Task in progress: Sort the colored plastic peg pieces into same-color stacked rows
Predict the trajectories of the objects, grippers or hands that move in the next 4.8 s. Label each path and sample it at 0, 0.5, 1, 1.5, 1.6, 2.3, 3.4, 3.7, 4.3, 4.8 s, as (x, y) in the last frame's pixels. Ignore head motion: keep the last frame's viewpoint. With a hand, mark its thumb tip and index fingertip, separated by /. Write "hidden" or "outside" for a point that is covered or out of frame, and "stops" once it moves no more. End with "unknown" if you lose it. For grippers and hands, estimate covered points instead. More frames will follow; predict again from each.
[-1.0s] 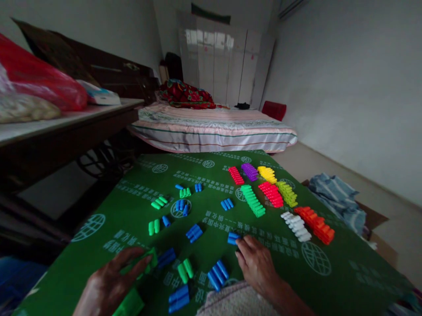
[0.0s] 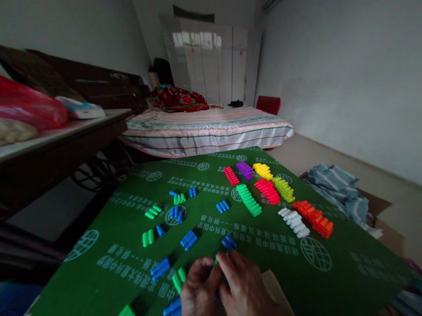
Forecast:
green three-peg piece: (217, 262) (229, 268) (231, 271) (233, 274) (232, 274) (233, 274) (228, 265) (230, 267) (247, 237) (258, 241)
single green peg: hidden hidden hidden hidden hidden (249, 215) (223, 225) stops
green two-peg piece: hidden hidden hidden hidden hidden (253, 213) (240, 239) stops
left hand: (221, 263)/(214, 265) (227, 266)/(221, 258) (228, 268)/(223, 262) (228, 271)/(224, 265) (228, 270)/(224, 264) (228, 272)/(226, 265) (225, 263)/(220, 258) (227, 264)/(221, 260) (225, 264)/(223, 262) (225, 265)/(224, 265)
right hand: (224, 277)/(215, 258) (237, 280)/(222, 260) (242, 251)/(239, 232) (254, 211)/(256, 199) (254, 212)/(256, 200) (249, 218)/(251, 203) (239, 258)/(233, 242) (239, 279)/(224, 264) (249, 246)/(248, 230) (264, 247)/(259, 234)

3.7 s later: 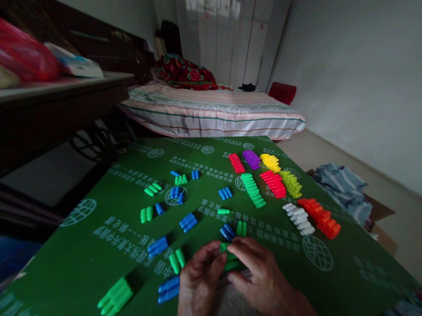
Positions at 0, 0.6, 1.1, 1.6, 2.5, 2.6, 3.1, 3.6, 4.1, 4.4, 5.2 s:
green three-peg piece: (229, 256) (249, 227) (258, 231) (264, 217) (259, 200) (260, 200) (260, 200) (260, 200) (260, 204) stops
left hand: (228, 254)/(220, 247) (225, 253)/(222, 249) (225, 254)/(223, 252) (223, 254)/(221, 252) (222, 255)/(221, 254) (222, 255)/(221, 253) (223, 256)/(222, 253) (222, 256)/(221, 254) (222, 255)/(220, 253) (202, 247)/(199, 244) (126, 204)/(113, 210)
right hand: (237, 268)/(223, 253) (249, 236)/(250, 220) (263, 238)/(259, 225) (265, 224)/(264, 211) (259, 202)/(261, 187) (258, 202)/(261, 188) (259, 203)/(263, 189) (259, 201)/(265, 188) (267, 207)/(267, 203) (257, 225)/(254, 218) (243, 224)/(240, 219)

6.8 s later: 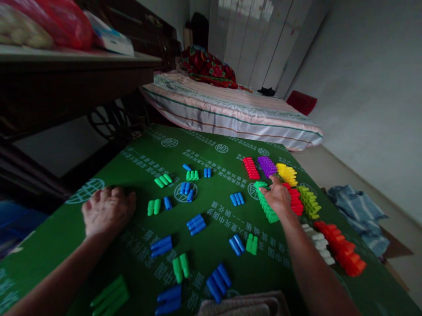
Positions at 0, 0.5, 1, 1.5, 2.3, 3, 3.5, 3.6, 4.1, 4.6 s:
green two-peg piece: (252, 244) (252, 244) (252, 244) (254, 245) (270, 196) (269, 195) (270, 198) hidden hidden hidden
right hand: (262, 187)/(271, 175) (267, 183)/(274, 176) (270, 197)/(270, 194) (258, 253)/(252, 239) (269, 200)/(275, 188) (267, 196)/(273, 185) (268, 196)/(273, 189) (262, 200)/(265, 193) (203, 262)/(200, 258) outside

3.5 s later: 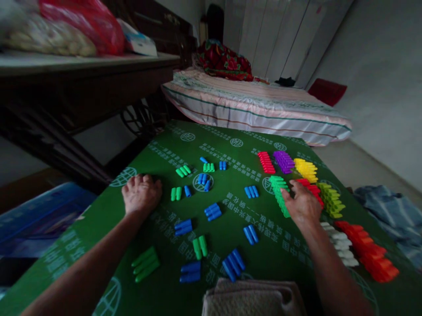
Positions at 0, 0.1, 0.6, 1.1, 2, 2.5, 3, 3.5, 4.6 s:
green two-peg piece: (200, 248) (200, 248) (200, 248) (200, 248) (200, 248) (200, 248) (209, 239) (217, 232) (291, 196)
green three-peg piece: (146, 264) (146, 264) (146, 264) (146, 264) (160, 297) (189, 288) stops
right hand: (283, 189)/(289, 182) (277, 192)/(280, 185) (219, 242)/(217, 238) (171, 300)/(177, 288) outside (190, 309)/(191, 305) (198, 253)/(197, 245) (209, 246)/(209, 231) (286, 197)/(293, 186)

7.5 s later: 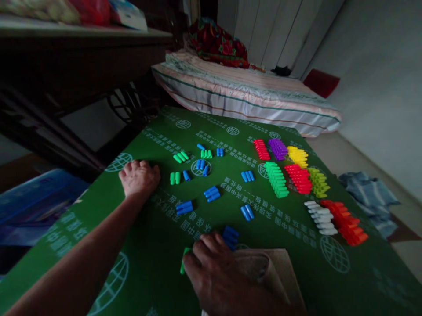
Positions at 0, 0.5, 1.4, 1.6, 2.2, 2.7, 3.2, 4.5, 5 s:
green three-peg piece: (186, 260) (249, 214) (262, 216) (261, 217) (284, 188) (283, 188) (282, 189) (281, 193) (281, 193)
right hand: (192, 277)/(189, 269) (253, 223)/(246, 211) (267, 225)/(264, 214) (269, 226)/(261, 216) (284, 191)/(287, 183) (284, 191)/(286, 181) (282, 192)/(286, 182) (206, 210)/(202, 205) (172, 187)/(171, 184)

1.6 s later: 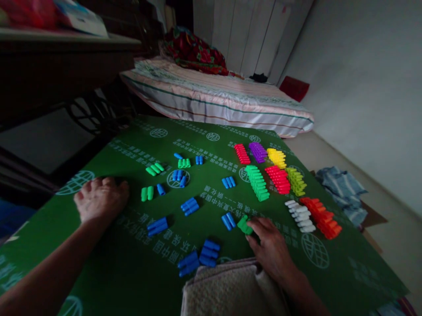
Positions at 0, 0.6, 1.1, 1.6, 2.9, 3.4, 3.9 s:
green three-peg piece: (245, 226) (266, 193) (265, 193) (264, 194) (262, 199) stops
green two-peg piece: (147, 193) (147, 193) (147, 193) (147, 193) (147, 193) (142, 201) hidden
left hand: (126, 181)/(113, 184) (126, 181)/(113, 184) (127, 182)/(113, 184) (127, 181)/(113, 183) (123, 188)/(114, 187) (121, 189)/(112, 189) (122, 185)/(112, 187)
right hand: (252, 235)/(245, 225) (266, 196)/(268, 187) (265, 196)/(267, 185) (264, 197)/(267, 186) (183, 229)/(179, 223) (144, 207)/(142, 203) (154, 218)/(151, 218)

